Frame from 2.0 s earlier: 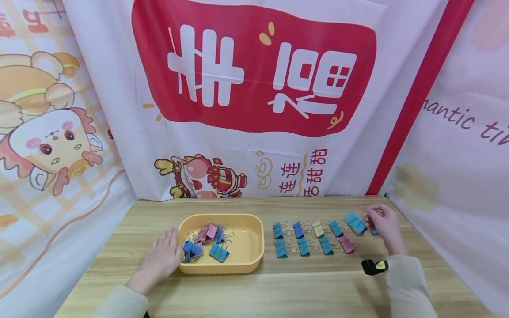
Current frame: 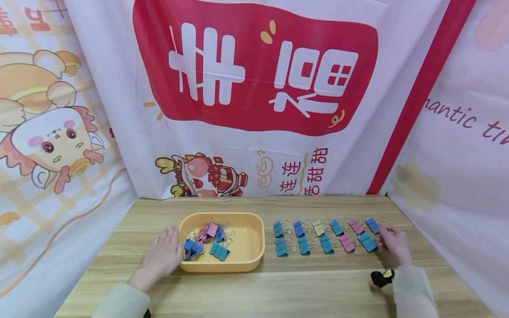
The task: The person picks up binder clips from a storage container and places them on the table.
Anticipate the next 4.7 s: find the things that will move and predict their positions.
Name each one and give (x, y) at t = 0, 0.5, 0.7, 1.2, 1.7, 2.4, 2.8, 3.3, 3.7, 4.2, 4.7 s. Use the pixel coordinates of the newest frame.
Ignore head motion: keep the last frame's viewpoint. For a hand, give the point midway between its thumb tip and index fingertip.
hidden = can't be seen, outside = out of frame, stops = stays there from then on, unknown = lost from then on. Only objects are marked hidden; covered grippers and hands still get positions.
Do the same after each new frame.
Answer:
right hand: (374, 229) (365, 214) (355, 206) (325, 198) (289, 197) (247, 214) (231, 225) (220, 233) (217, 236) (217, 243) (220, 241)

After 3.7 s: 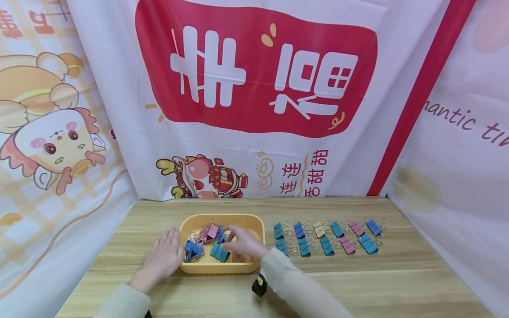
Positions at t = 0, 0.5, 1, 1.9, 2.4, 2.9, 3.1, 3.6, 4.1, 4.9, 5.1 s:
teal binder clip: (220, 253) (220, 255) (223, 253) (242, 234) (262, 222) (285, 214) (297, 212) (325, 207) (354, 209) (385, 224) (389, 227)
right hand: (218, 237) (218, 244) (221, 242) (244, 221) (265, 210) (289, 201) (300, 198) (329, 194) (358, 196) (391, 211) (394, 215)

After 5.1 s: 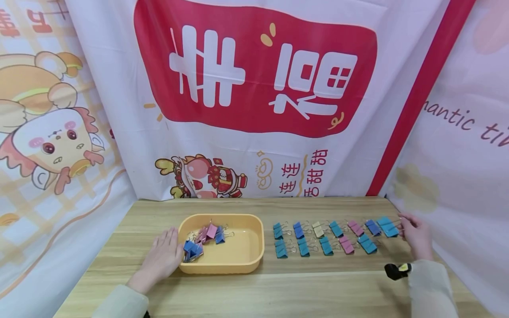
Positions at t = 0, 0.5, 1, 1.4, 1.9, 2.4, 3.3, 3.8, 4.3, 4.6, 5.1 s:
teal binder clip: (388, 227) (393, 240) (388, 243) stops
right hand: (393, 215) (397, 231) (395, 232) (398, 231) (383, 204) (352, 187) (285, 186) (253, 195) (223, 210) (211, 220) (199, 233)

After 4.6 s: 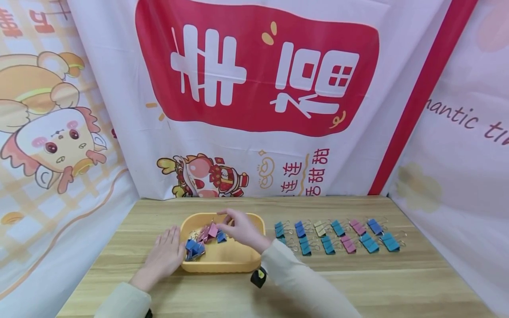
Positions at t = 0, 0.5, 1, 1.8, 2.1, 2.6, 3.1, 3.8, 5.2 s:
blue binder clip: (195, 246) (195, 246) (195, 246) (200, 252) (203, 251) (216, 240) (227, 238) (258, 242) (286, 268)
right hand: (212, 220) (201, 232) (197, 236) (205, 242) (208, 240) (219, 231) (230, 229) (261, 232) (288, 257)

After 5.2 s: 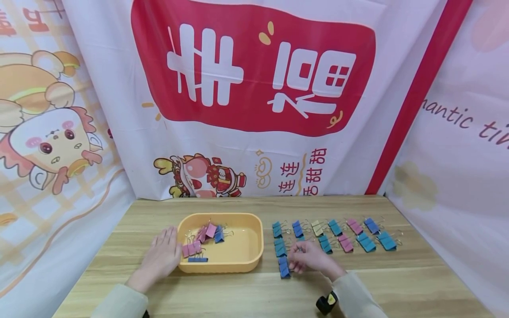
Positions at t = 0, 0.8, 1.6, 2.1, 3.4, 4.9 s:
blue binder clip: (219, 234) (219, 234) (219, 234) (219, 234) (219, 234) (235, 228)
right hand: (285, 257) (286, 252) (261, 215) (239, 208) (218, 225) (230, 220)

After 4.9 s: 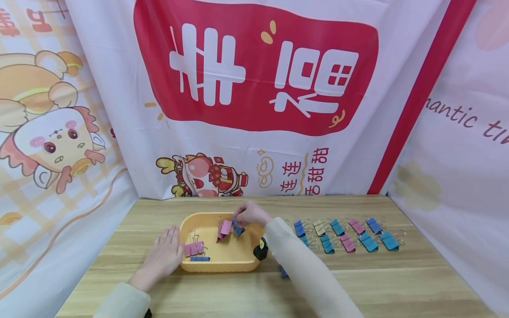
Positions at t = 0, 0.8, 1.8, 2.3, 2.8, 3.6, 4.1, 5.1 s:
blue binder clip: (237, 227) (244, 221) (274, 231) (291, 241) (304, 253) (310, 266) stops
right hand: (232, 219) (242, 212) (276, 222) (294, 231) (307, 243) (312, 256) (314, 254) (289, 217)

